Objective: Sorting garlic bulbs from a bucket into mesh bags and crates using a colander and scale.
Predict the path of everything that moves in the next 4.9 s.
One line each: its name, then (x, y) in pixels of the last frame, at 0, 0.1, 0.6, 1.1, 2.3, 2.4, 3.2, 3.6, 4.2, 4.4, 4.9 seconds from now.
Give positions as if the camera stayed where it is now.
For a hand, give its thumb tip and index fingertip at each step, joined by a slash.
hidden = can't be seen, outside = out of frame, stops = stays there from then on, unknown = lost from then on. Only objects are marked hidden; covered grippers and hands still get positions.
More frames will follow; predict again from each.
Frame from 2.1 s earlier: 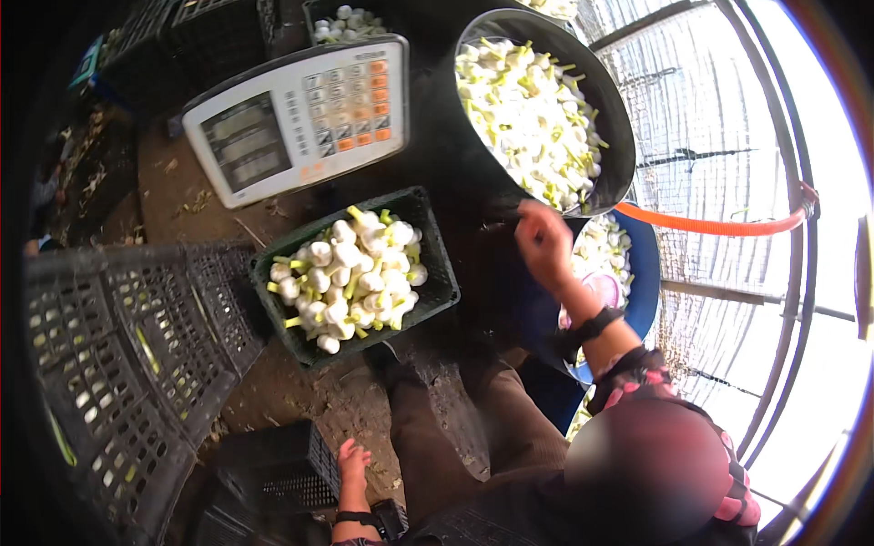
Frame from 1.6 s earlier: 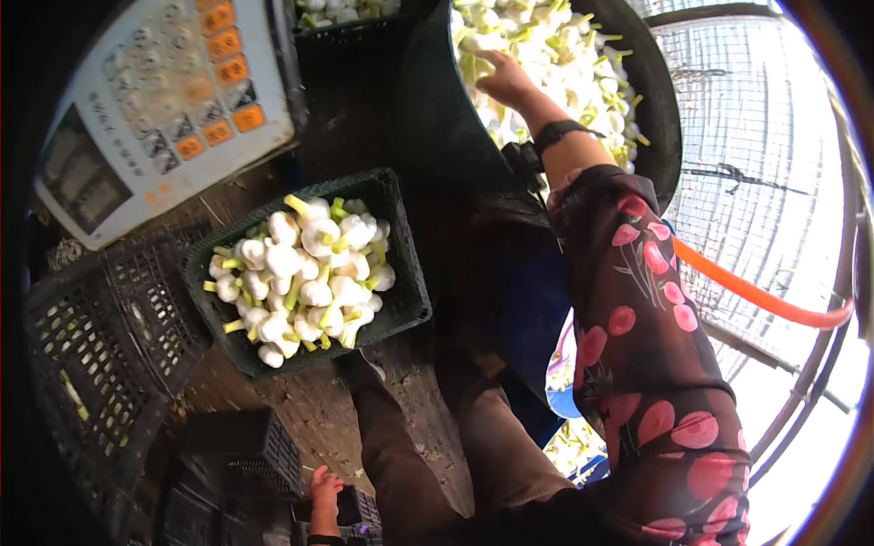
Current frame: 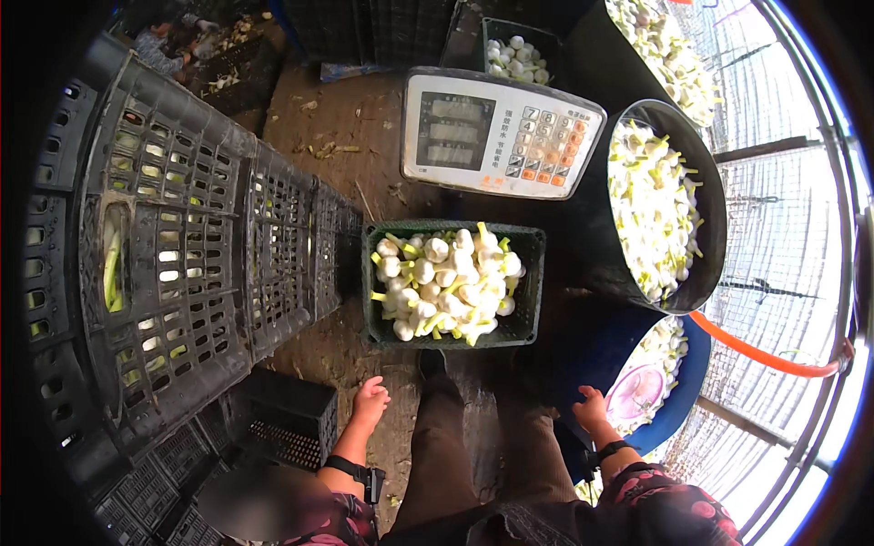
left hand: (386, 392)/(381, 378) (387, 393)/(383, 378) (361, 433)/(358, 423) (389, 396)/(385, 382) (443, 326)/(434, 301) (450, 324)/(442, 298) (394, 303)/(381, 281) (402, 315)/(404, 308) (362, 466)/(372, 464) (388, 396)/(389, 385) (345, 317)/(347, 309)
right hand: (579, 404)/(581, 389) (568, 399)/(570, 383) (677, 281)/(677, 279) (621, 350)/(630, 351) (496, 310)/(499, 289) (480, 304)/(481, 282) (513, 292)/(521, 288) (496, 278)/(505, 273) (479, 353)/(472, 345) (550, 283)/(550, 276) (549, 311)/(545, 308)

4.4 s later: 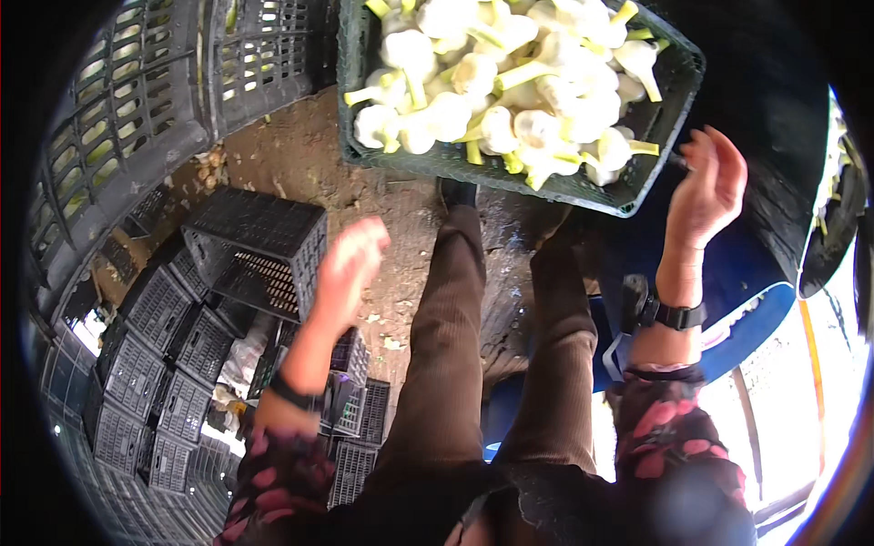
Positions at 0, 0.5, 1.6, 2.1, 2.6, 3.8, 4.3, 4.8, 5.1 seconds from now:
green mesh bag of garlic: (508, 90) (508, 90) (521, 71) (517, 76) (533, 53) (534, 68) (566, 37) (524, 60) (520, 72)
left hand: (371, 255)/(377, 233) (327, 114)/(333, 102) outside/(297, 6) outside outside (291, 2)/(319, 14) outside outside (438, 60)/(367, 23)
right hand: (702, 147)/(705, 136) (650, 172)/(646, 166) (721, 64)/(708, 72) (716, 67)/(713, 64) (717, 132)/(713, 129) (732, 94)/(719, 118) (820, 140)/(803, 184) (734, 97)/(751, 110) (630, 173)/(636, 172)

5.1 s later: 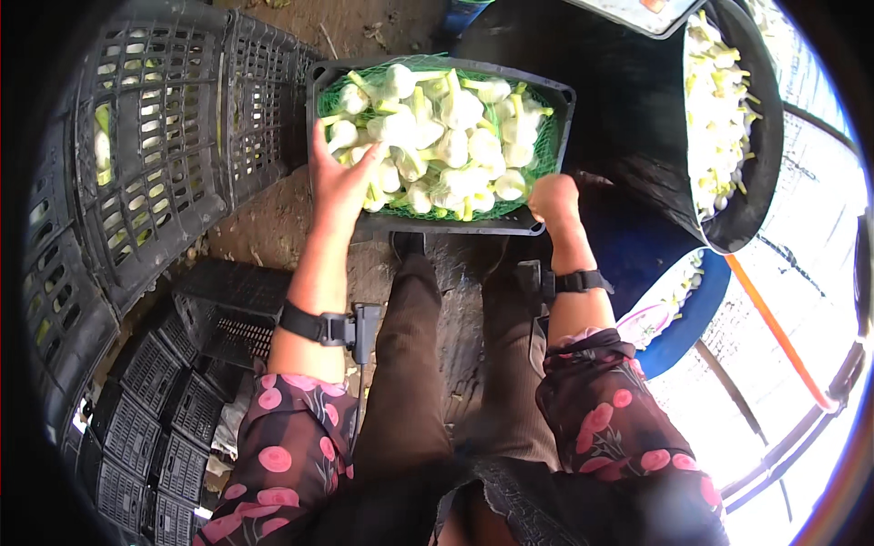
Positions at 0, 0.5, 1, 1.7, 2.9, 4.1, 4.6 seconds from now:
green mesh bag of garlic: (437, 142) (431, 146) (403, 180) (403, 180) (403, 180) (431, 135) (433, 142)
green plastic tie strip: hidden hidden (299, 370) (299, 370) (359, 359) (453, 187) (470, 206)
left hand: (376, 147)/(326, 121) (341, 185)/(337, 162) (315, 377)/(315, 376) (344, 426)/(346, 419) (341, 369)/(351, 357) (464, 132)/(474, 146) (498, 179)/(494, 173)
right hand: (539, 201)/(544, 199) (548, 186)/(539, 190) (498, 278)/(490, 261) (326, 394)/(314, 389) (388, 389)/(389, 387) (444, 190)/(440, 185) (450, 172)/(475, 181)

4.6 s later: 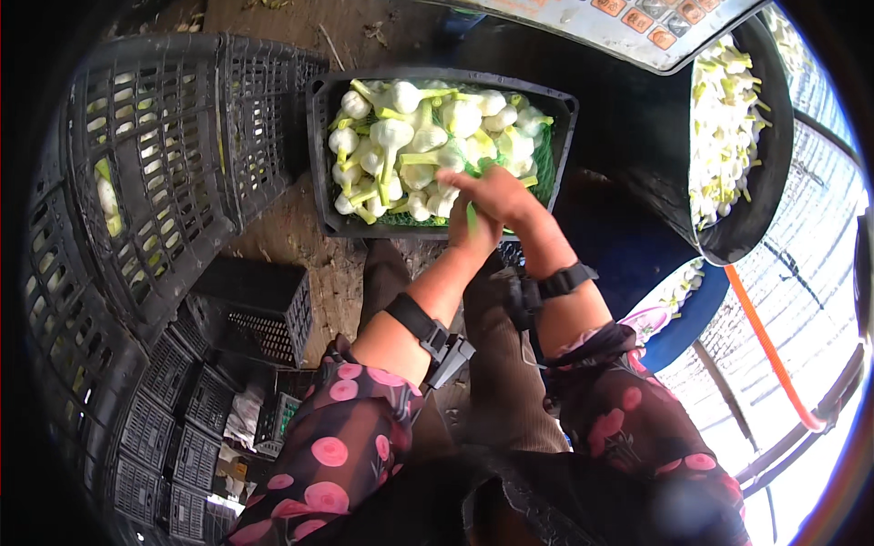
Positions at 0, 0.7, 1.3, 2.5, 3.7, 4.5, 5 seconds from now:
green plastic tie strip: (471, 213) (482, 211) (646, 179) (572, 204) (532, 238) (491, 247) (464, 253)
left hand: (497, 190)/(494, 183) (497, 168)/(501, 174) (488, 181)/(496, 189) (503, 204)/(494, 198) (483, 167)/(471, 186) (476, 177)/(482, 187) (473, 165)/(471, 178)
right hand: (451, 185)/(476, 188) (501, 235)/(497, 236) (636, 177)/(648, 166) (446, 195)/(476, 191) (520, 248)/(532, 258) (465, 145)/(451, 148) (456, 208)/(420, 200)

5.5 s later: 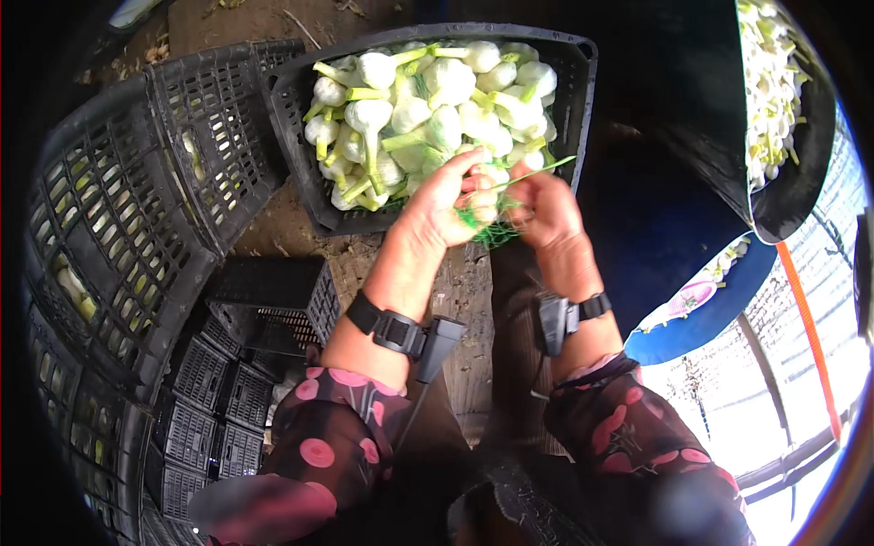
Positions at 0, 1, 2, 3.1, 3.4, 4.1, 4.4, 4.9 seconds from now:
green plastic tie strip: (516, 179) (390, 157) (455, 252) (498, 167) (481, 161) (461, 170) (467, 178) (478, 144)
left hand: (481, 146)/(477, 169) (464, 142)/(469, 163) (482, 162)/(478, 171) (475, 157)/(483, 171) (476, 157)/(479, 167) (475, 155)/(485, 162) (478, 152)/(489, 161) (470, 149)/(458, 128)
right hand: (519, 167)/(514, 172) (443, 207)/(426, 193) (436, 168)/(439, 169) (532, 156)/(515, 151) (499, 174)/(494, 166) (488, 178)/(487, 174) (487, 180)/(486, 173) (492, 148)/(489, 123)

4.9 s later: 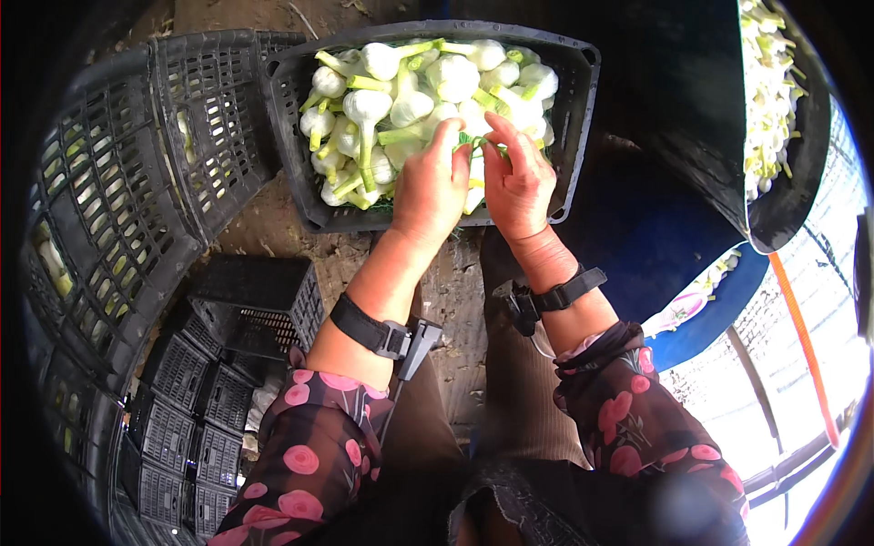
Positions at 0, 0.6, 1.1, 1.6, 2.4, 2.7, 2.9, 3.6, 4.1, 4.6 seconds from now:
black plastic crate: (432, 126) (432, 126) (432, 126) (432, 126) (432, 126) (432, 126) (432, 126) (432, 126) (414, 130) (410, 141)
green mesh bag of garlic: (427, 120) (424, 122) (420, 122) (420, 122) (420, 122) (420, 122) (420, 122) (420, 122) (409, 127) (404, 143)
green plastic tie strip: (478, 142) (462, 154) (457, 142) (459, 143) (453, 155) (462, 141) (461, 140) (455, 137) (431, 145) (431, 145)
left hand: (469, 147)/(459, 125) (440, 156)/(441, 146) (380, 142)/(404, 148) (426, 139)/(435, 117) (450, 139)/(453, 133) (450, 139)/(455, 137) (452, 135)/(453, 127) (398, 134)/(406, 148) (302, 180)/(284, 164) (306, 191)/(303, 174)
right hand: (491, 148)/(490, 121) (488, 159)/(498, 153) (538, 106)/(523, 120) (505, 110)/(500, 124) (464, 166)/(463, 158) (489, 128)/(485, 118) (463, 139)/(456, 127) (506, 129)/(500, 129) (556, 140)/(577, 136) (565, 158)/(565, 166)

